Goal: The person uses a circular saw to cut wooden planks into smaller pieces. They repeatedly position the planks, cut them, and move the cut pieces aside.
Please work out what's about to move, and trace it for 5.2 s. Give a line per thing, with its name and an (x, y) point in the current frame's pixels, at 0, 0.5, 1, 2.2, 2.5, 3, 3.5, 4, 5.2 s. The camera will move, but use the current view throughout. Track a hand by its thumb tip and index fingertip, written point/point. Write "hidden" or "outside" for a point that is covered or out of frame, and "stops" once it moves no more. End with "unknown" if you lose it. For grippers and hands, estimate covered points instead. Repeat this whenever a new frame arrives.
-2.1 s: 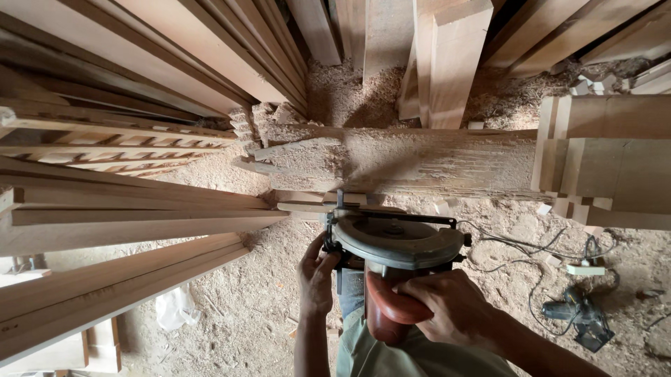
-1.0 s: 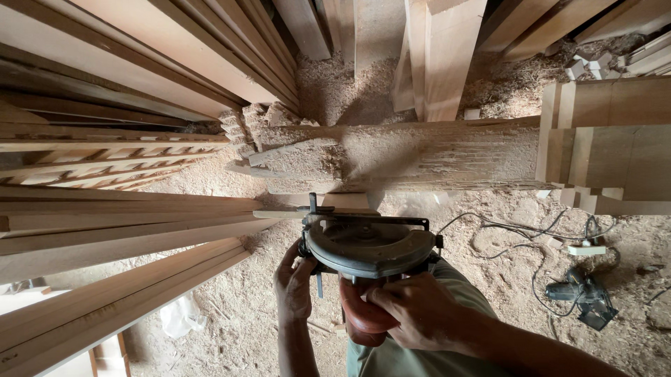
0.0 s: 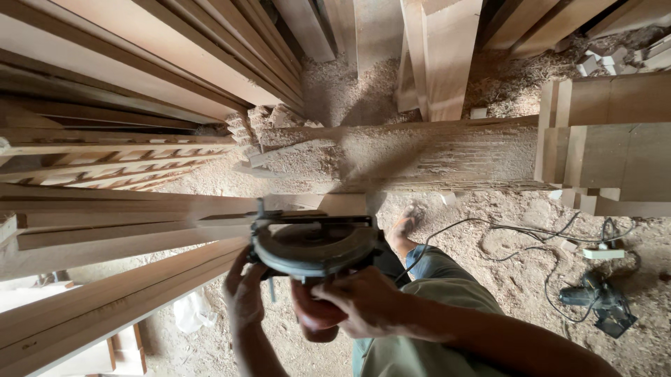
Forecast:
circular saw with red handle: (317, 262) (437, 270) (437, 267) (396, 252) (382, 252) (361, 256) (339, 254) (403, 283) (532, 297)
short plank with slotted ends: (344, 204) (344, 204) (344, 204) (344, 204) (344, 204) (344, 204) (344, 204) (344, 204) (376, 241)
left hand: (262, 264)/(257, 245) (299, 294)/(291, 270) (375, 265)/(353, 240) (341, 256)/(327, 237) (330, 256)/(316, 238) (309, 258)/(296, 239) (289, 257)/(277, 238) (294, 278)/(293, 255) (372, 251)/(375, 243)
right hand: (334, 318)/(313, 296) (439, 337)/(420, 299) (459, 334)/(429, 296) (430, 310)/(410, 288) (415, 308)/(397, 288) (388, 305)/(372, 291) (361, 303)/(341, 279) (414, 338)/(402, 324) (523, 356)/(493, 321)

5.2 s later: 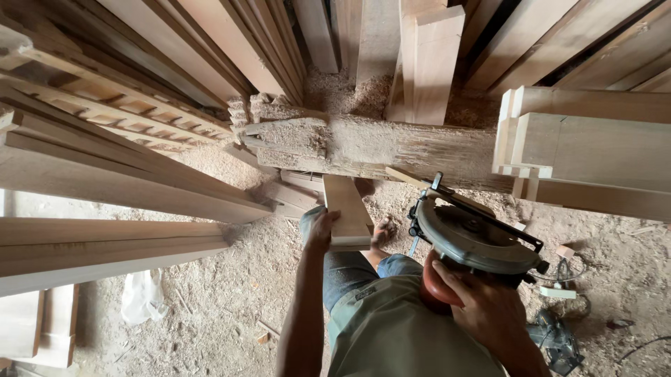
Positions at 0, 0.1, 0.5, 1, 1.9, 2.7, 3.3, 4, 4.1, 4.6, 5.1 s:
circular saw with red handle: (470, 243) (471, 247) (470, 247) (459, 228) (374, 205) (337, 198) (322, 198) (291, 196) (278, 191) (370, 193) (388, 211)
short plank with slotted ends: (346, 215) (345, 211) (334, 191) (323, 181) stops
left hand: (339, 207)/(343, 204) (337, 202)/(340, 203) (325, 166)/(331, 169) (296, 174)/(302, 178) (321, 205)/(313, 188) (287, 196)/(283, 185) (275, 192)/(272, 183) (248, 189)/(245, 181) (236, 187)/(231, 180) (257, 220)/(251, 207) (331, 206)/(317, 189)
right hand: (458, 299)/(435, 261) (458, 300)/(435, 262) (454, 305)/(434, 262) (448, 276)/(438, 240) (388, 249)/(377, 228) (336, 236)/(327, 216) (322, 241)/(314, 217) (289, 233)/(282, 212) (279, 228)/(270, 205) (363, 250)/(353, 224) (392, 256)/(382, 233)

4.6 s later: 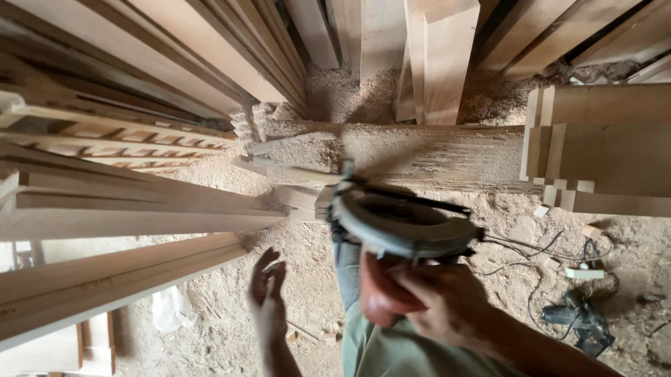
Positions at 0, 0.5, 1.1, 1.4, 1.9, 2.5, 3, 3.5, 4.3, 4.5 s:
circular saw with red handle: (401, 239) (418, 247) (401, 236) (396, 236) (378, 236) (352, 236) (326, 235) (393, 249) (503, 279) (500, 277)
left hand: (281, 266)/(273, 249) (356, 243)/(338, 220) (344, 235)/(335, 217) (341, 233)/(332, 217) (325, 233)/(317, 218) (299, 232)/(293, 215) (278, 234)/(271, 218) (322, 249)/(300, 219) (481, 309)/(526, 268) (484, 310)/(522, 269)
right hand: (399, 302)/(386, 277) (429, 304)/(416, 280) (425, 285)/(411, 270) (423, 290)/(406, 270) (406, 291)/(388, 269) (373, 286)/(356, 265) (344, 278)/(332, 263) (403, 303)/(387, 271) (480, 327)/(462, 302) (479, 326)/(462, 301)

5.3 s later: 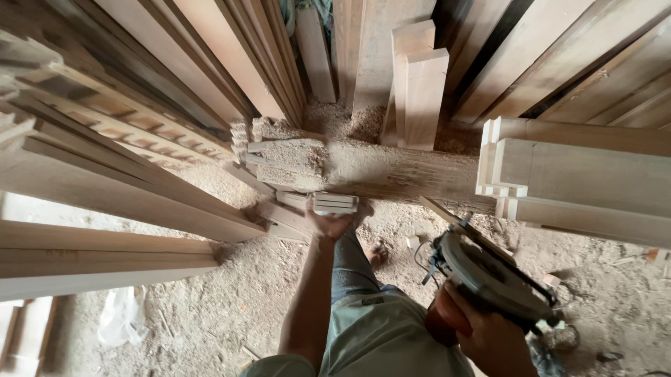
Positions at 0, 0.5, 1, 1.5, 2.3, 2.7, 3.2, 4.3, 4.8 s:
circular saw with red handle: (484, 285) (518, 341) (507, 330) (494, 311) (512, 335) (507, 317) (505, 315) (504, 283) (525, 290)
short plank with slotted ends: (334, 203) (364, 224) (359, 233) (339, 230) (339, 151) (339, 117) hidden (320, 60) (320, 60)
pair of long tenoned planks: (420, 90) (420, 90) (420, 90) (420, 90) (420, 90) (420, 90) (420, 90) (439, 93) (486, 88)
left hand: (304, 197)/(339, 201) (345, 205)/(373, 207) (351, 228)/(371, 237) (346, 237)/(341, 231) (352, 159)/(351, 146) (316, 77)/(343, 76) outside (451, 60)/(446, 13) (534, 25)/outside
right hand: (457, 323)/(449, 283) (494, 342)/(498, 304) (497, 323)/(505, 290) (488, 302)/(497, 273) (496, 320)/(513, 297) (497, 303)/(515, 285) (489, 299)/(508, 286) (490, 263)/(507, 257) (486, 265)/(502, 261)

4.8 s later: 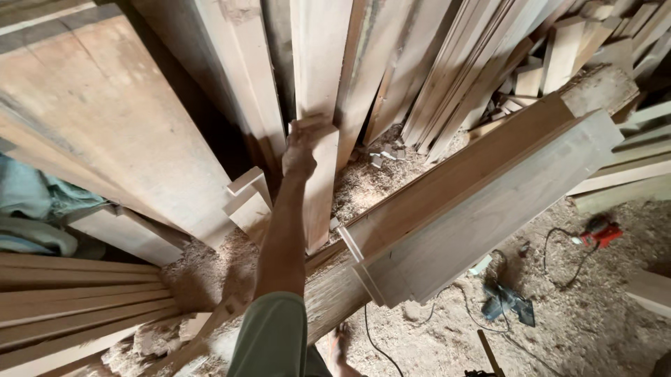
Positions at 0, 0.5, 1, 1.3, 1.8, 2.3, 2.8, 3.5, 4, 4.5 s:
circular saw with red handle: (484, 371) outside outside outside outside outside outside outside outside outside
short plain wooden plank: (250, 213) (263, 237) (228, 304) outside outside outside outside outside stops
left hand: (318, 144)/(316, 111) (266, 242)/(242, 207) (235, 327)/(203, 311) outside outside outside outside outside outside outside
right hand: (443, 372)/(448, 347) (446, 374)/(451, 350) outside/(458, 358) outside/(470, 368) outside outside outside outside outside outside

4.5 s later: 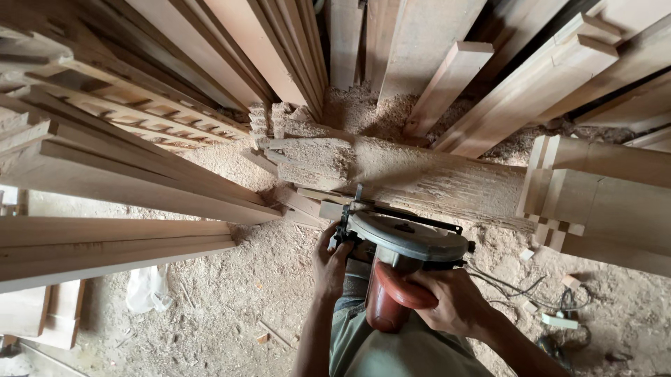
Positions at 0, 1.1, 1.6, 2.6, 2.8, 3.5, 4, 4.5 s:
circular saw with red handle: (404, 253) (365, 244) (349, 241) (302, 231) (316, 245) (410, 264) (407, 252) (397, 248)
left hand: (348, 243)/(342, 221) (314, 235)/(310, 217) (300, 230)/(297, 214) (253, 222)/(249, 209) (242, 244)/(240, 222) (359, 250)/(348, 225) (353, 242)/(347, 222) (346, 239)/(341, 222)
right hand: (413, 298)/(406, 282) (368, 292)/(360, 274) (351, 292)/(343, 271) (307, 275)/(294, 256) (326, 304)/(312, 280) (418, 323)/(409, 291) (424, 304)/(411, 283) (420, 306)/(404, 280)

